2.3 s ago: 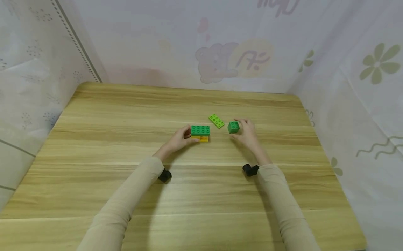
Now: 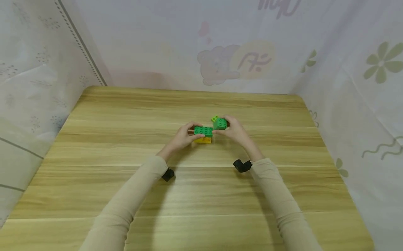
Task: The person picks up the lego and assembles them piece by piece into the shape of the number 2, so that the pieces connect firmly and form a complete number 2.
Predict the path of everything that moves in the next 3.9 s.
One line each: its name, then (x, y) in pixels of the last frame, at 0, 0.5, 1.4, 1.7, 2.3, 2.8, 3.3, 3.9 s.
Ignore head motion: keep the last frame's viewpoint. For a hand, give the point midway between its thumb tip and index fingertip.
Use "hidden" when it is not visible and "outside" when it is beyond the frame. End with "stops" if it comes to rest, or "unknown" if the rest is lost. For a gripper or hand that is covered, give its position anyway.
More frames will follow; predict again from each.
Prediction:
green square lego brick: (220, 124) (211, 126) stops
right hand: (210, 126) (200, 130) (199, 130) (199, 130) (199, 130) (204, 134) (218, 126) (221, 122)

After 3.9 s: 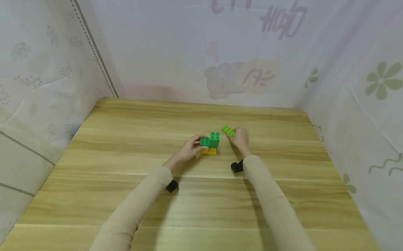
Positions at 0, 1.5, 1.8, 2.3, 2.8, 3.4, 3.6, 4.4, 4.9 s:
lime green flat lego plate: (229, 131) (214, 130) (210, 130) (209, 132) (210, 132) (212, 131) (213, 131) (211, 134) (212, 134)
right hand: (226, 133) (212, 130) (209, 131) (207, 133) stops

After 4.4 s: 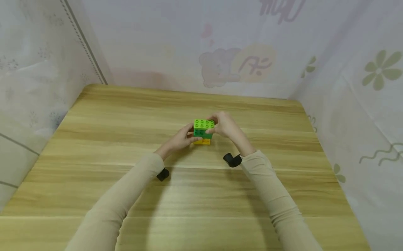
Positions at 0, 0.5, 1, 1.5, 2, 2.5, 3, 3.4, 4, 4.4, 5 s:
green square lego brick: hidden hidden hidden (209, 131) (209, 127) (210, 124) (210, 120) (210, 121) (209, 120) (210, 119) (210, 117)
lime green flat lego plate: (204, 124) (205, 124) (205, 124) (205, 123) (205, 120) (205, 117) (205, 113) (205, 113) (205, 112) stops
left hand: (196, 132) (196, 133) (196, 133) (196, 132) (197, 130) (196, 129) (196, 126) (195, 125) stops

